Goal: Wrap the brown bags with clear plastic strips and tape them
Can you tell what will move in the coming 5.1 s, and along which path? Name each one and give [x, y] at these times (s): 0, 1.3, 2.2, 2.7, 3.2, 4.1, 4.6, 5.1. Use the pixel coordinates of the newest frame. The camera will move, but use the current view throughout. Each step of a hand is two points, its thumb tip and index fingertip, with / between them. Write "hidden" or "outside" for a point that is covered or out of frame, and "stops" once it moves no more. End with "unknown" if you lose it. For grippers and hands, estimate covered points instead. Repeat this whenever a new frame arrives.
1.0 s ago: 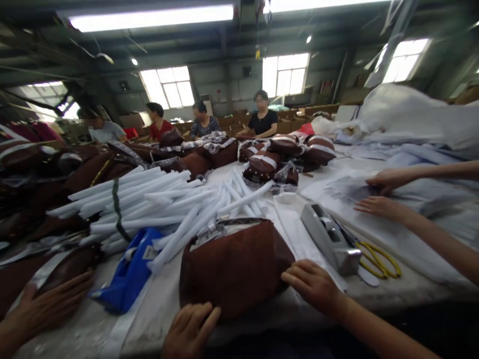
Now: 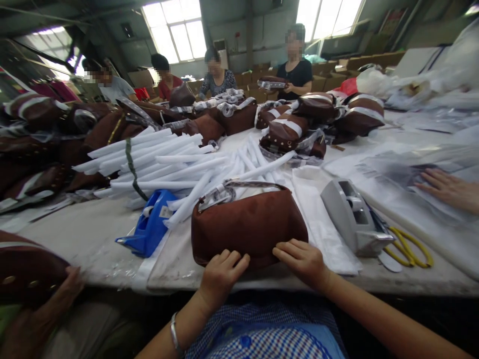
brown handbag: [247, 227] [231, 255] [235, 244] [239, 234] [244, 225] [238, 227] [234, 229] [234, 231]
left hand: [240, 261]/[247, 257] [242, 281]/[246, 277] [223, 294]/[235, 285] [224, 285]/[221, 287] [238, 278]/[259, 275] [243, 280]/[260, 270] [237, 260]/[253, 249] [237, 255]/[252, 242]
right hand: [281, 252]/[272, 251] [273, 269]/[258, 281] [255, 265]/[237, 257] [254, 272]/[236, 262] [260, 257]/[242, 250] [261, 223]/[256, 226] [265, 232]/[258, 224] [298, 217]/[285, 216]

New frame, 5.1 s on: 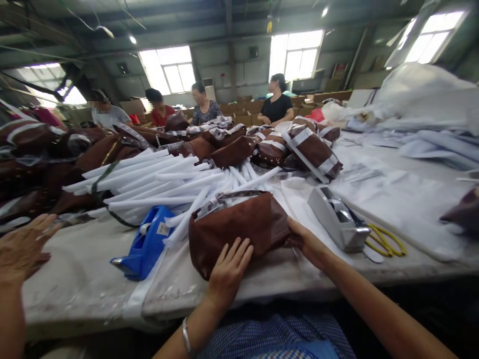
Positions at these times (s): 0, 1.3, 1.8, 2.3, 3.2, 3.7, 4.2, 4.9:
brown handbag: [238, 231] [239, 218] [247, 225] [242, 228] [240, 235] [241, 232] [242, 228] [241, 226]
left hand: [240, 262]/[253, 247] [224, 249]/[238, 231] [226, 246]/[249, 235] [214, 259]/[230, 248] [213, 269]/[224, 265] [215, 262]/[232, 250] [225, 261]/[244, 252] [227, 265]/[242, 257]
right hand: [291, 218]/[280, 220] [266, 239]/[263, 235] [249, 252]/[247, 248] [283, 245]/[269, 239] [283, 249]/[268, 249] [277, 249]/[265, 248] [278, 248]/[263, 248] [270, 248]/[255, 248]

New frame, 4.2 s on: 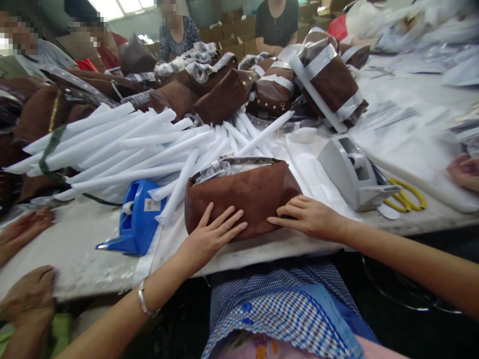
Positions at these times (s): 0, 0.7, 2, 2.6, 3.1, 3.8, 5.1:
white foam tube: [263, 134] [263, 134] [263, 134] [263, 134] [263, 134] [276, 139] [260, 230]
left hand: [224, 235]/[245, 225] [228, 237]/[244, 228] [233, 239]/[251, 219] [229, 244]/[240, 229] [242, 237]/[249, 221] [233, 233]/[250, 218] [232, 238]/[255, 221]
right hand: [285, 219]/[268, 219] [274, 216]/[257, 219] [269, 226]/[270, 217] [263, 249]/[262, 239] [275, 156]/[265, 153] [323, 123]/[313, 111] [296, 224]/[289, 218]

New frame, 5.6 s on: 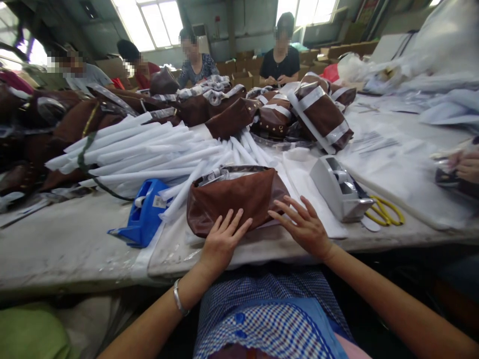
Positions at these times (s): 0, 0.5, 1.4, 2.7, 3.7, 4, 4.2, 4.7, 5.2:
brown handbag: [236, 199] [238, 198] [237, 199] [230, 184] [223, 171] [221, 172] [222, 172] [232, 191] [244, 224]
white foam tube: [251, 229] [255, 227] [260, 223] [254, 196] [236, 172] [234, 174] [234, 178] [256, 215] [270, 263]
clear plastic strip: hidden hidden hidden [297, 202] [272, 230] [262, 244] [257, 239] [260, 247] [269, 177]
left hand: [234, 234]/[251, 221] [248, 226]/[260, 213] [240, 227]/[255, 214] [230, 205]/[238, 189] [217, 193]/[209, 168] [215, 195]/[208, 171] [216, 198]/[210, 174] [228, 220]/[237, 208] [242, 253]/[257, 248]
right hand: [286, 221]/[271, 215] [284, 224]/[270, 218] [279, 233]/[280, 215] [288, 224]/[282, 209] [266, 242]/[262, 244] [250, 236]/[252, 214] [250, 256]/[243, 230] [274, 204]/[268, 205] [265, 177]/[272, 186]

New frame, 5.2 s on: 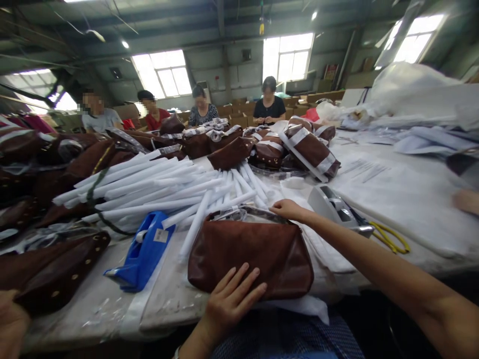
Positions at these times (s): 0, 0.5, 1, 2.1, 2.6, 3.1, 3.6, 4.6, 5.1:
brown handbag: [249, 257] [255, 267] [252, 261] [252, 256] [249, 251] [247, 247] [236, 236] [242, 236] [242, 232]
white foam tube: [281, 304] [285, 310] [290, 316] [279, 299] [275, 294] [273, 282] [261, 267] [260, 266] [267, 262]
clear plastic strip: [271, 207] [259, 207] [255, 205] [256, 203] [267, 195] [271, 220] [269, 226] [277, 234] [276, 232]
left hand: [249, 293]/[265, 286] [256, 313]/[270, 303] [257, 303]/[269, 294] [255, 291]/[270, 281] [255, 287]/[269, 276] [250, 277]/[265, 267] [245, 264]/[259, 254] [259, 266]/[267, 254] [263, 264]/[269, 257]
right hand: [266, 207]/[274, 215] [265, 221]/[261, 215] [261, 209]/[259, 210] [270, 216]/[266, 219] [283, 184]/[276, 181] [269, 219]/[261, 217] [282, 242]/[267, 236] [283, 251]/[267, 241] [285, 251]/[268, 246]

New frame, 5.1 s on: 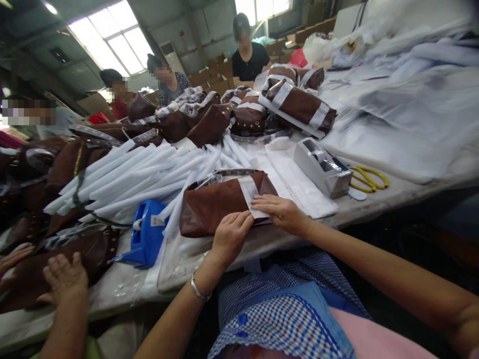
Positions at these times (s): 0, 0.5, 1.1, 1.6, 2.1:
right hand: [268, 211]/[250, 209] [275, 244]/[263, 240] [274, 250]/[261, 250] [282, 278]/[270, 263] [266, 231]/[257, 210]

